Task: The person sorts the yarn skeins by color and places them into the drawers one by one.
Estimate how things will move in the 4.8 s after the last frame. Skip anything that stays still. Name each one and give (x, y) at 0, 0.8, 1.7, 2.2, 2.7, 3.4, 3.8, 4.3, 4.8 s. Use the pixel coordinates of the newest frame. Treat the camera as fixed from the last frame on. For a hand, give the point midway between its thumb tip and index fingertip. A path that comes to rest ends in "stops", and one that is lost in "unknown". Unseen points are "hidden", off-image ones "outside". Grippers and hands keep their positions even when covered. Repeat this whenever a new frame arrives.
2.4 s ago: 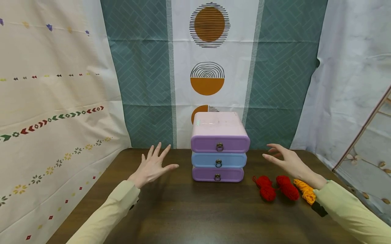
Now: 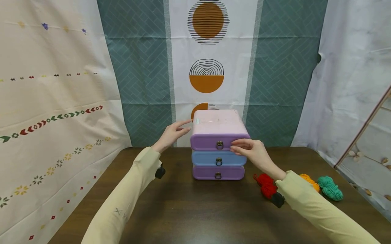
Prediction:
purple plastic drawer: (220, 142) (220, 142) (220, 142) (220, 141) (220, 142) (221, 145) (222, 147) (222, 150) (222, 152)
right hand: (231, 147) (224, 148) (221, 149) (220, 148) (221, 148) (222, 151) (223, 154) (224, 159) (224, 162)

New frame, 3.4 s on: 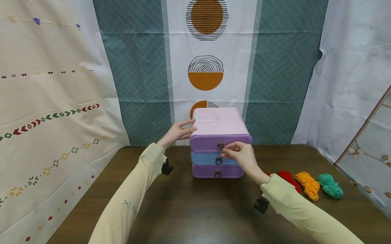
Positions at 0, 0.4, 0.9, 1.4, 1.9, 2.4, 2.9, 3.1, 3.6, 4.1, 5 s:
purple plastic drawer: (221, 143) (221, 146) (222, 149) (222, 151) (223, 152) (224, 154) (224, 156) stops
right hand: (222, 149) (223, 152) (224, 157) (224, 161) (225, 163) (226, 165) (226, 168) (226, 170) (228, 170) (240, 179) (265, 171)

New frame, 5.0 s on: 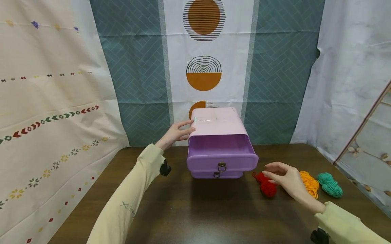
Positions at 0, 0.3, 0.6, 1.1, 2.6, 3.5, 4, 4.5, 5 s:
red yarn skein with loose end: (266, 184) (266, 184) (266, 184) (266, 184) (265, 181) (272, 156) (273, 142) (265, 129) (246, 125)
right hand: (264, 170) (266, 170) (267, 171) (269, 177) (270, 182) (279, 154) (282, 141) (275, 128) (256, 122)

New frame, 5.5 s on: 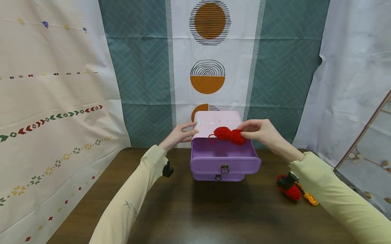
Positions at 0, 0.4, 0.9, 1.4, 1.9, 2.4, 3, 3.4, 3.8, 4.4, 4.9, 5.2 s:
red yarn skein with loose end: (230, 135) (219, 144) (218, 146) (216, 151) stops
right hand: (238, 131) (224, 139) (221, 142) (219, 147) (221, 147) (229, 138) (257, 137) (269, 147) (277, 161) (284, 175) (289, 183) (290, 186)

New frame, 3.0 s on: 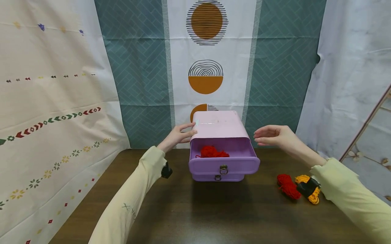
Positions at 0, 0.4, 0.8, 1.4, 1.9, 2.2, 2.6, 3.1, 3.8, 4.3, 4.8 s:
red yarn skein: (288, 187) (288, 187) (288, 187) (288, 187) (288, 187) (288, 187) (290, 186) (287, 185) (280, 161) (278, 154) (275, 142)
right hand: (255, 137) (268, 146) (277, 160) (284, 174) (289, 182) (290, 185) (289, 189) (290, 187) (285, 161) (282, 154) (280, 141)

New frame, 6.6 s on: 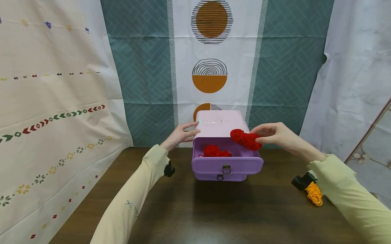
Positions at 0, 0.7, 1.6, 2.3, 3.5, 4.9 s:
red yarn skein: (246, 140) (241, 146) (239, 147) (238, 151) stops
right hand: (252, 136) (246, 143) (242, 145) (242, 144) (247, 134) (236, 165)

